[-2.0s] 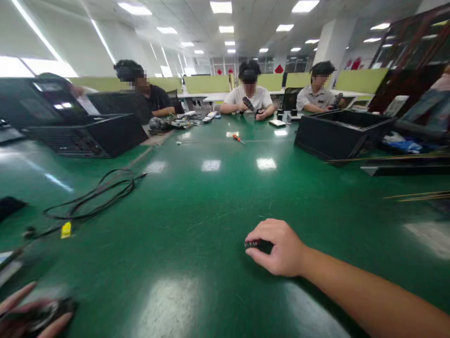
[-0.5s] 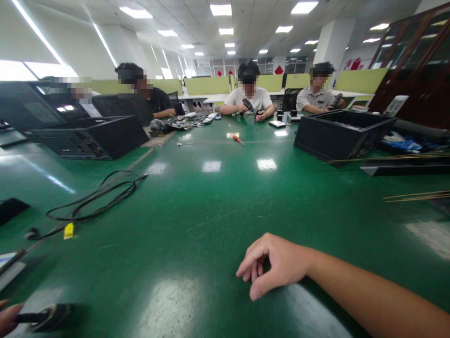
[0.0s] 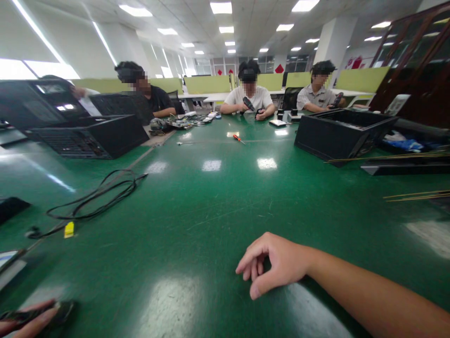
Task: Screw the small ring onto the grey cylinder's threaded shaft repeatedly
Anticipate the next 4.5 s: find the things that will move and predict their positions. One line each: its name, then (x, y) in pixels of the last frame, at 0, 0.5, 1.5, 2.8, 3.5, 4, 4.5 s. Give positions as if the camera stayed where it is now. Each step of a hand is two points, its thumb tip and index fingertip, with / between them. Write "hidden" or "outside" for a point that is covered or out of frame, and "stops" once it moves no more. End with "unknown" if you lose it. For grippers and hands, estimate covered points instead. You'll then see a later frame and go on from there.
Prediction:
grey metal cylinder with threaded shaft: (125, 277) (166, 257) (236, 243) stops
right hand: (254, 313)/(236, 278) (247, 267)/(239, 241) (248, 259)/(241, 239) (247, 254)/(245, 251) stops

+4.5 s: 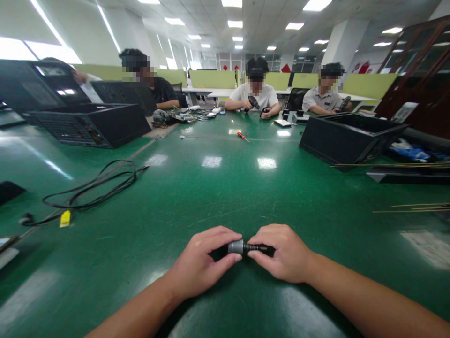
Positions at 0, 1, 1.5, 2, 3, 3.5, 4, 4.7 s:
grey metal cylinder with threaded shaft: (240, 247) (239, 246) (239, 245) (238, 244) (236, 243) (236, 243) (236, 241) (233, 240)
small dark coil spring ring: (253, 247) (255, 246) (255, 245) (256, 244) (257, 243) (258, 243) stops
left hand: (239, 256)/(246, 242) (238, 254)/(244, 240) (237, 253)/(243, 240) (236, 253)/(242, 238) (235, 251)/(241, 237) (234, 251)/(240, 237) (233, 249)/(239, 236) (231, 247)/(238, 235)
right hand: (252, 255)/(249, 251) (253, 253)/(251, 250) (253, 253)/(251, 249) (254, 252)/(252, 248) (255, 251)/(253, 248) (255, 249)/(254, 248) stops

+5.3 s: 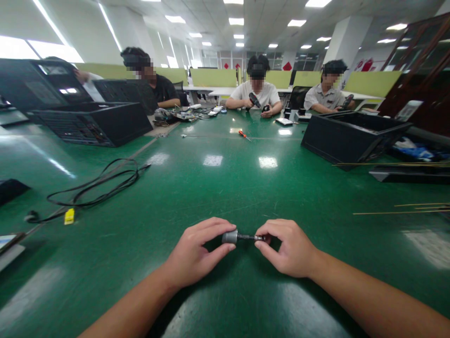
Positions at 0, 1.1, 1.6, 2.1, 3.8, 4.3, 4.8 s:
grey metal cylinder with threaded shaft: (234, 237) (168, 211) (135, 236) (49, 302) (49, 302) (188, 257) (245, 239)
small dark coil spring ring: (262, 238) (261, 231) (259, 233) (252, 257) hidden hidden (254, 236)
left hand: (231, 245)/(238, 232) (180, 219)/(174, 205) unknown
right hand: (259, 245)/(257, 244) (259, 237)/(258, 238) (257, 239)/(256, 238) (252, 267)/(246, 261) (269, 307)/(233, 259) (259, 261)/(255, 250) (274, 251)/(266, 234)

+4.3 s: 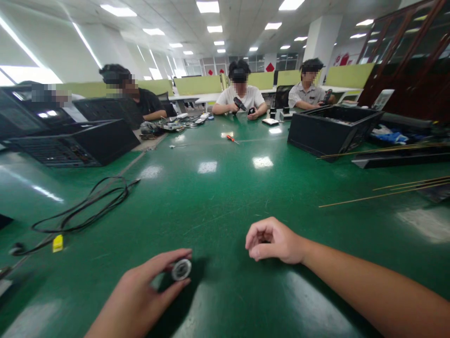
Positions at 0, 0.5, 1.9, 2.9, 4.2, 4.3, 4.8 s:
grey metal cylinder with threaded shaft: (180, 267) (238, 242) stops
right hand: (251, 261)/(248, 251) (265, 249)/(255, 234) (249, 245)/(246, 243) stops

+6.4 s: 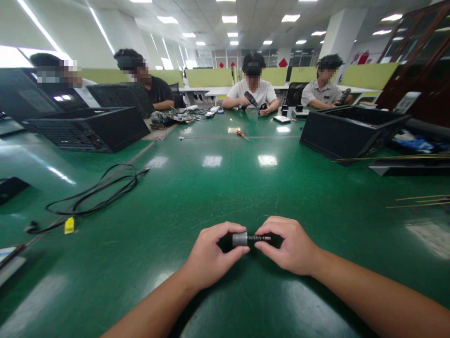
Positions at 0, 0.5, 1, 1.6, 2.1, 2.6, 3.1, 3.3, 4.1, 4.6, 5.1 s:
grey metal cylinder with threaded shaft: (244, 239) (243, 239) (243, 238) (242, 236) (241, 235) (240, 233) stops
small dark coil spring ring: (259, 238) (259, 238) (260, 237) (260, 235) (261, 234) (261, 232) (262, 230) (262, 230) (263, 231) (266, 231) (268, 231)
left hand: (246, 247)/(246, 234) (245, 247)/(245, 233) (245, 246)/(245, 233) (243, 244)/(243, 230) (242, 243)/(242, 230) (241, 241)/(241, 227) stops
right hand: (258, 245)/(256, 241) (259, 244)/(256, 241) (259, 243)/(257, 240) (259, 242)/(257, 238) (257, 241)/(257, 237) (258, 239)/(256, 235) (260, 236)/(257, 233) (260, 236)/(258, 234) (262, 238)/(260, 235) (265, 237)/(263, 235) (266, 236)/(266, 237)

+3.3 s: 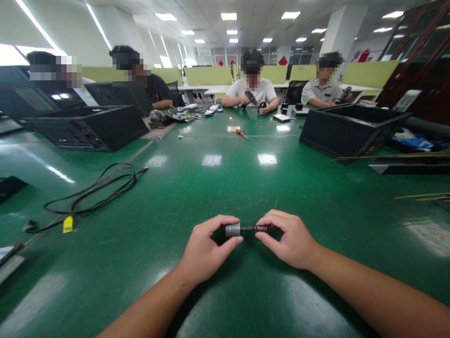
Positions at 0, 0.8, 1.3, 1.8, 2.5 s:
right hand: (260, 235)/(257, 232) (262, 236)/(259, 233) (264, 235)/(262, 234) (265, 234)/(265, 235) (266, 234)/(267, 234)

